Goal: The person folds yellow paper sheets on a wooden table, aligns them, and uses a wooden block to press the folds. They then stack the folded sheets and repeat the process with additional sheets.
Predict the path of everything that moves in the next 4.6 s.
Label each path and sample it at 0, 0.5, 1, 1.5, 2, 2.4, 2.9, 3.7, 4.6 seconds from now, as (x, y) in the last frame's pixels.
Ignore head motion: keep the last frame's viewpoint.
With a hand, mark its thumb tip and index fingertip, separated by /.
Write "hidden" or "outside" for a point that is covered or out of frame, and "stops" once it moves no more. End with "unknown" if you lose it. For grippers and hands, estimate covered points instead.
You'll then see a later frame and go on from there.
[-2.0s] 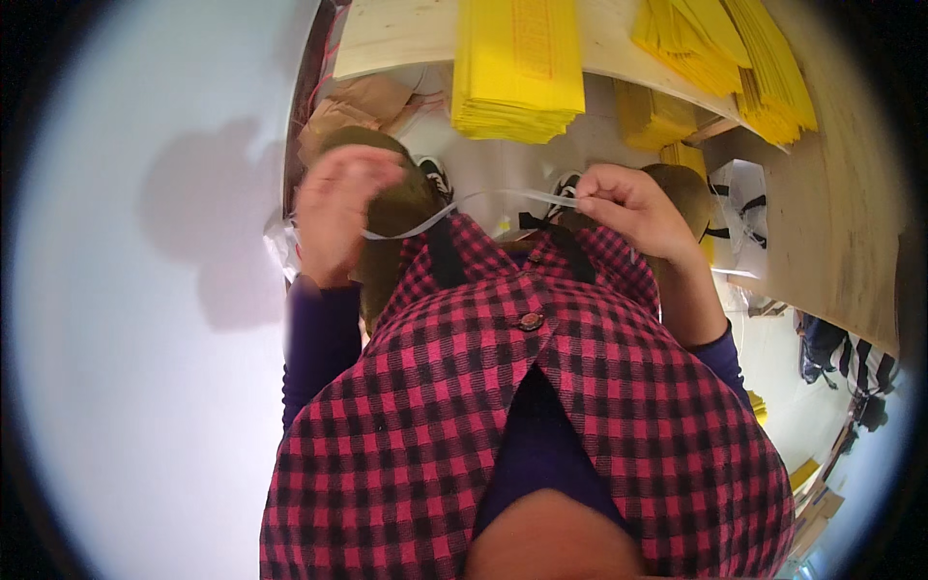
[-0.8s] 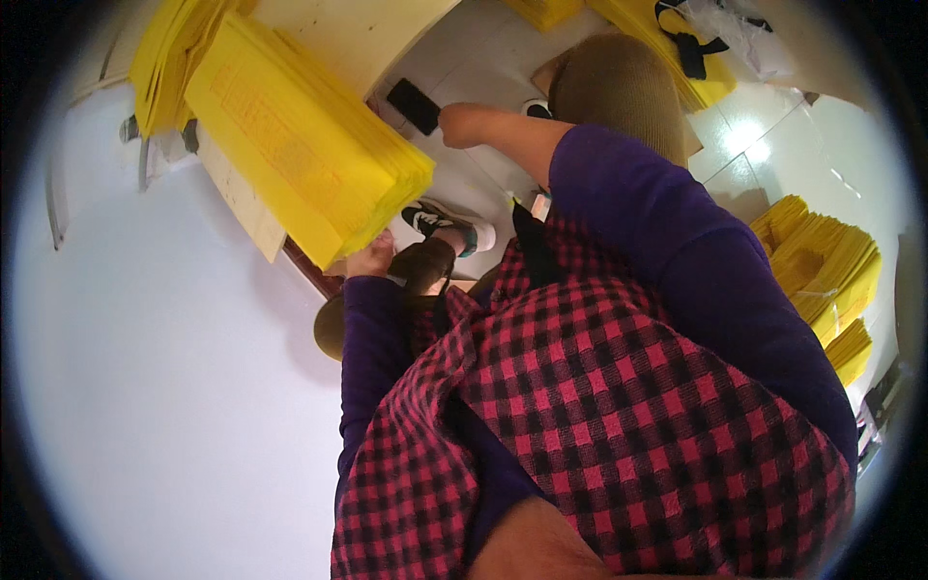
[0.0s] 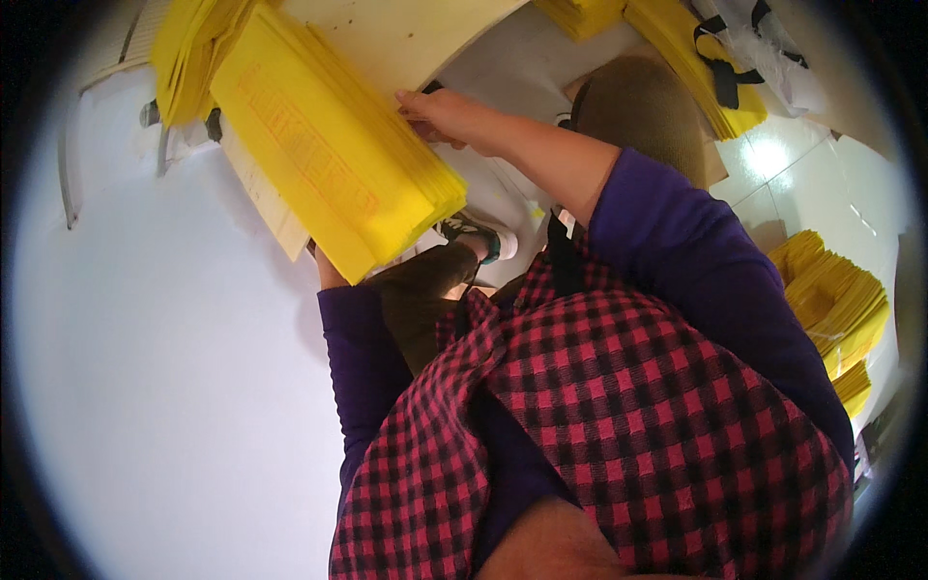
thin white plastic strap: hidden hidden hidden hidden hidden (338, 262) (354, 255) (338, 201) (357, 207)
left hand: (334, 215)/(345, 198) (342, 230)/(353, 210) (413, 256)/(434, 240) (402, 238)/(427, 222) (367, 207)/(380, 196) (347, 241)/(359, 224) (353, 250)/(358, 235) (340, 233)/(342, 216) (337, 226)/(344, 207)
right hand: (395, 99)/(398, 125) (390, 120)/(412, 147) (473, 134)/(486, 168) (509, 133)/(520, 149) (475, 71)/(486, 72) (454, 53)/(456, 57) (426, 79)/(415, 84) (362, 191)/(371, 175) (378, 192)/(380, 180)

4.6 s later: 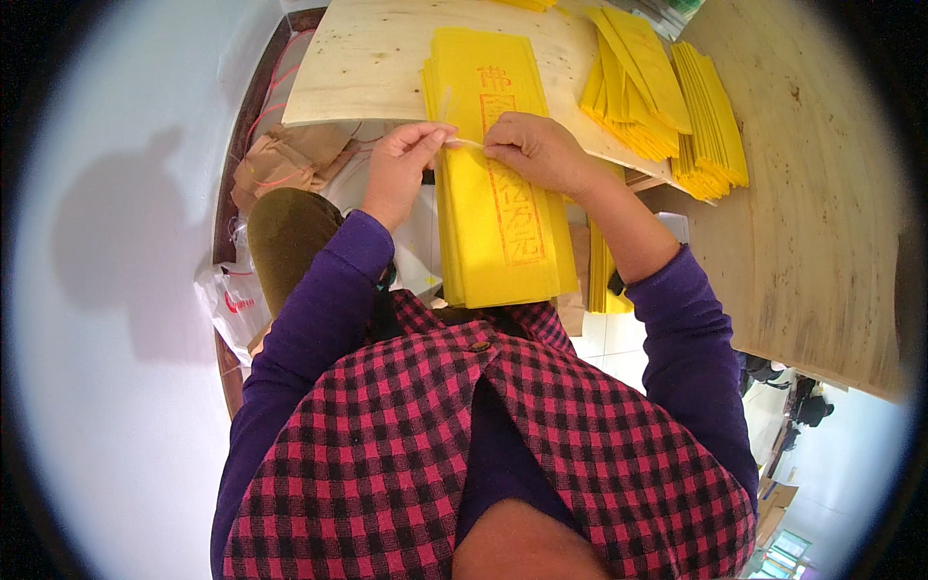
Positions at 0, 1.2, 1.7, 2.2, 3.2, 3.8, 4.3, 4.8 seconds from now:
thin white plastic strap: (464, 142) (429, 166) (572, 151) (416, 147) (424, 149) (426, 154) hidden hidden
left hand: (441, 134)/(454, 132) (414, 134)/(428, 128) (406, 143)/(421, 139) (411, 146)/(425, 143) (419, 142)/(435, 138) (451, 146)/(442, 124) (445, 140)/(452, 122) (439, 144)/(444, 128)
right hand: (492, 151)/(496, 148) (615, 129)/(608, 134) (619, 102)/(611, 109) (438, 151)/(440, 147) (436, 148)/(439, 143) (446, 150)/(444, 147) (442, 148)/(438, 144) (422, 143)/(424, 139)

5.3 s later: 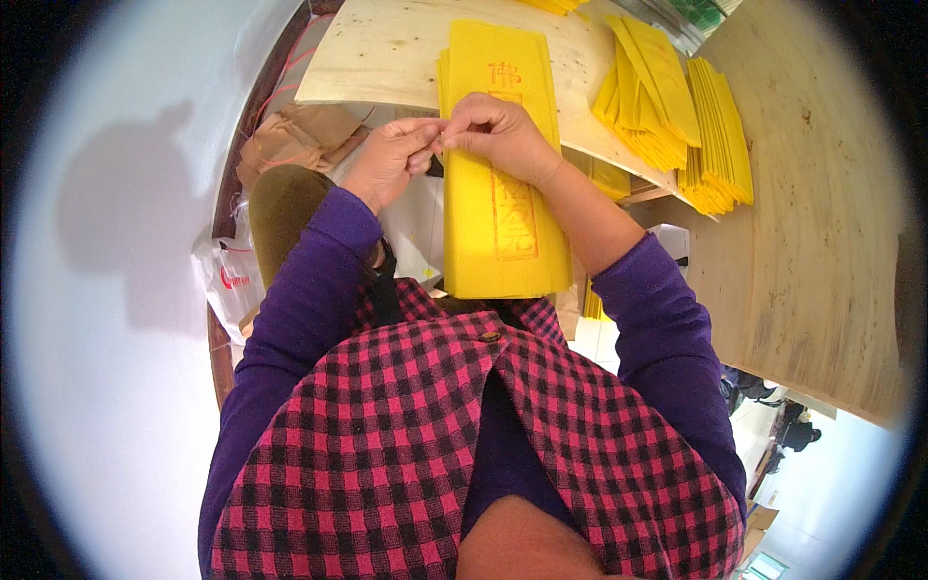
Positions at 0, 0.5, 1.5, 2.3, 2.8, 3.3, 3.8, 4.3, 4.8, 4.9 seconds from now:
thin white plastic strap: hidden (441, 149) (438, 141) (463, 143) (440, 147) (460, 150) (455, 150) (450, 133) hidden hidden
left hand: (432, 127)/(447, 128) (433, 145)/(437, 140) (432, 138)/(431, 129) (442, 163)/(444, 165) (445, 163)/(445, 164) (429, 163)/(428, 162) (418, 153)/(416, 156) (439, 124)/(450, 129) (470, 153)/(472, 149) (468, 158)/(469, 151)
right hand: (447, 140)/(451, 139) (448, 128)/(443, 128) (449, 129)/(445, 113) (461, 122)/(457, 112) (428, 128)/(423, 119) (463, 118)/(455, 112) (465, 132)/(460, 125) (454, 127)/(458, 135) (460, 112)/(458, 122) (459, 112)/(458, 122)

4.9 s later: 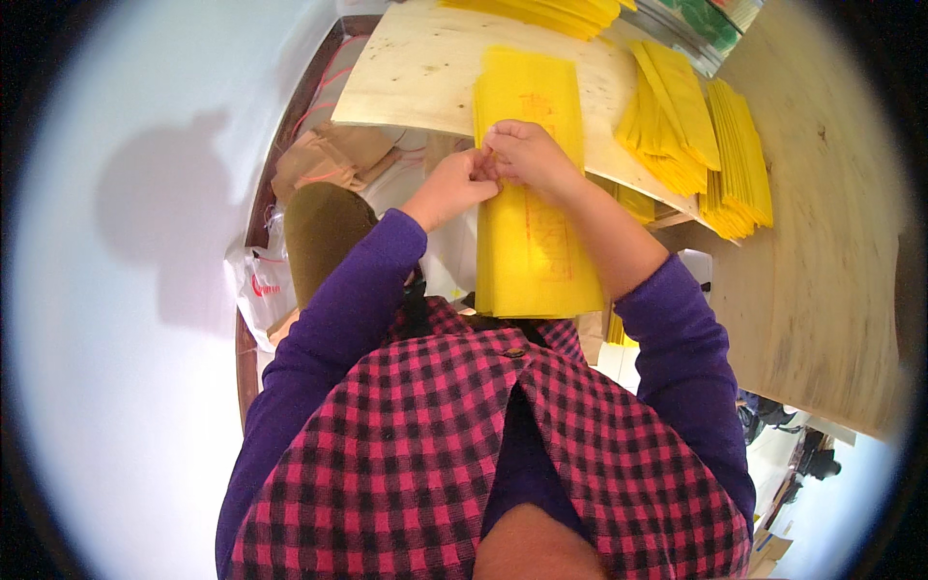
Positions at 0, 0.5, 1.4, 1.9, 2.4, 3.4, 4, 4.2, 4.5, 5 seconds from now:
thin white plastic strap: hidden hidden (484, 178) (483, 169) (480, 169) (482, 171) (481, 178) (486, 175) (524, 175) (532, 174)
left hand: (494, 182)/(496, 176) (495, 169)/(492, 170) (476, 178)/(477, 168) (477, 169)/(474, 163) (475, 166)/(476, 157) (477, 174)/(475, 168) (465, 182)/(466, 184) (460, 177)/(463, 169) (476, 169)/(497, 172) (486, 178)/(507, 190)
right hand: (486, 139)/(485, 147) (495, 131)/(494, 143) (494, 160)/(493, 163) (492, 162)/(490, 156) (489, 167)/(491, 164) (491, 168)/(487, 159) (496, 174)/(501, 169) (502, 172)/(506, 162) (550, 193)/(586, 156) (548, 217)/(574, 182)

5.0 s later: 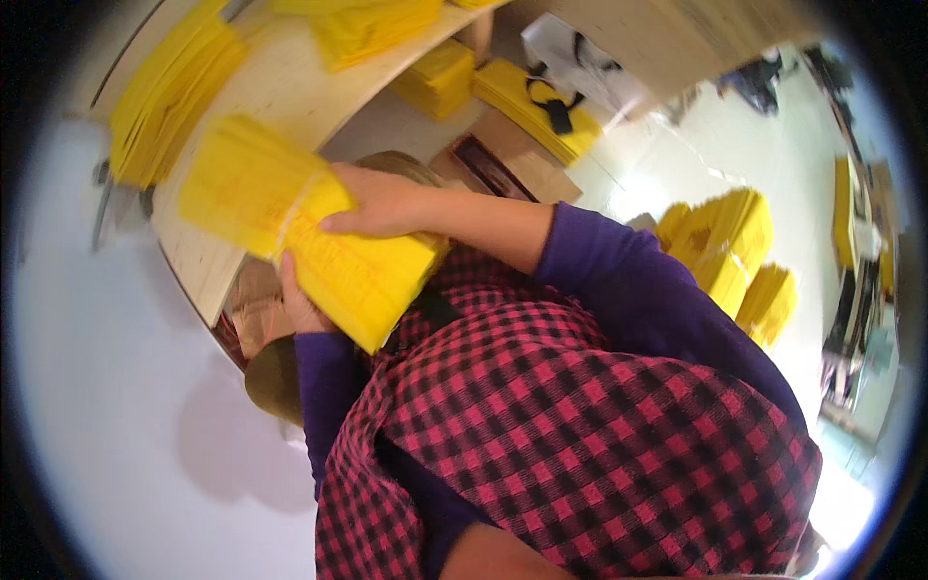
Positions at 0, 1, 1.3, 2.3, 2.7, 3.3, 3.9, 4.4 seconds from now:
stack of yellow papers with red print: (307, 220) (635, 154) (632, 184) (613, 216) (604, 232) (614, 222) (607, 227) (603, 234)
thin white plastic strap: (294, 212) (634, 140) (638, 176) (612, 212) (600, 229) (599, 216) (601, 223) (600, 230)
left hand: (284, 255)/(313, 227) (620, 160)/(574, 80) (503, 153)/(488, 101) (339, 191)/(318, 167) (341, 182)/(324, 162) (340, 188)/(320, 172) (336, 183)/(323, 169) (331, 185)/(319, 173)
right hand: (325, 231)/(320, 171) (663, 197)/(642, 166) (644, 220)/(629, 208) (620, 234)/(612, 234) (618, 241)/(623, 250) (584, 231)/(613, 219) (594, 237)/(615, 231) (608, 245)/(622, 258)

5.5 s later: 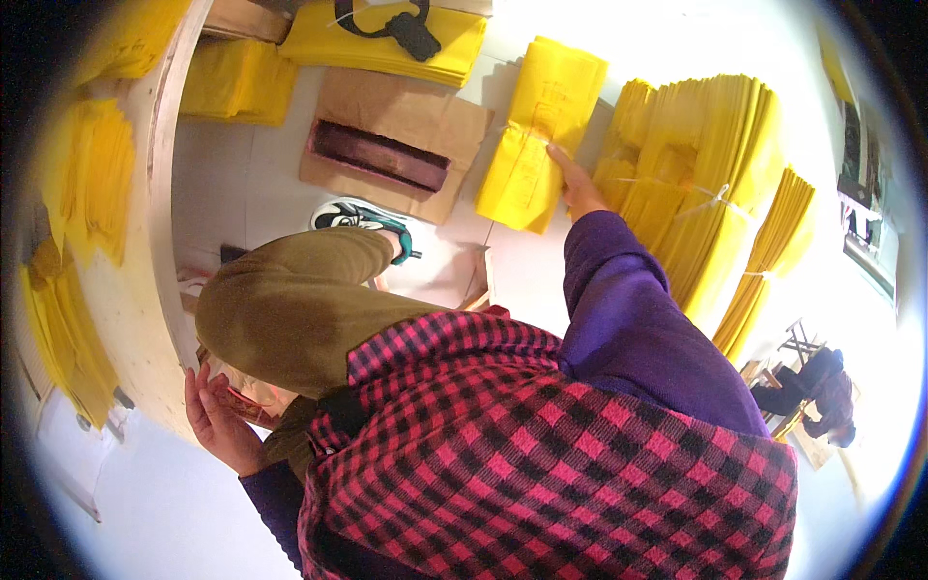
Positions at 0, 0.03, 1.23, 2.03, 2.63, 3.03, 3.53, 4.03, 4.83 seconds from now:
stack of yellow papers with red print: (539, 133) (540, 132) (270, 303) (135, 430) (153, 378) (162, 371) (154, 393) stops
thin white plastic strap: (536, 132) (537, 131) (238, 226) (134, 438) (155, 390) (165, 391) (162, 415) (160, 404) (156, 398)
left hand: (200, 390)/(191, 369) (200, 391)/(191, 370) (256, 535)/(205, 452) (214, 486)/(201, 467) (186, 471)/(179, 446) (187, 480)/(182, 468) (189, 460)/(184, 454) (189, 460)/(183, 455) (187, 473)/(183, 464)
right hand: (552, 147)/(546, 148) (552, 145)/(546, 145) (415, 349)/(295, 269) (164, 477)/(160, 424) (178, 414)/(181, 387) (136, 406)/(139, 396) (89, 334)/(93, 314) (86, 332)/(94, 306) (92, 299)/(104, 278)

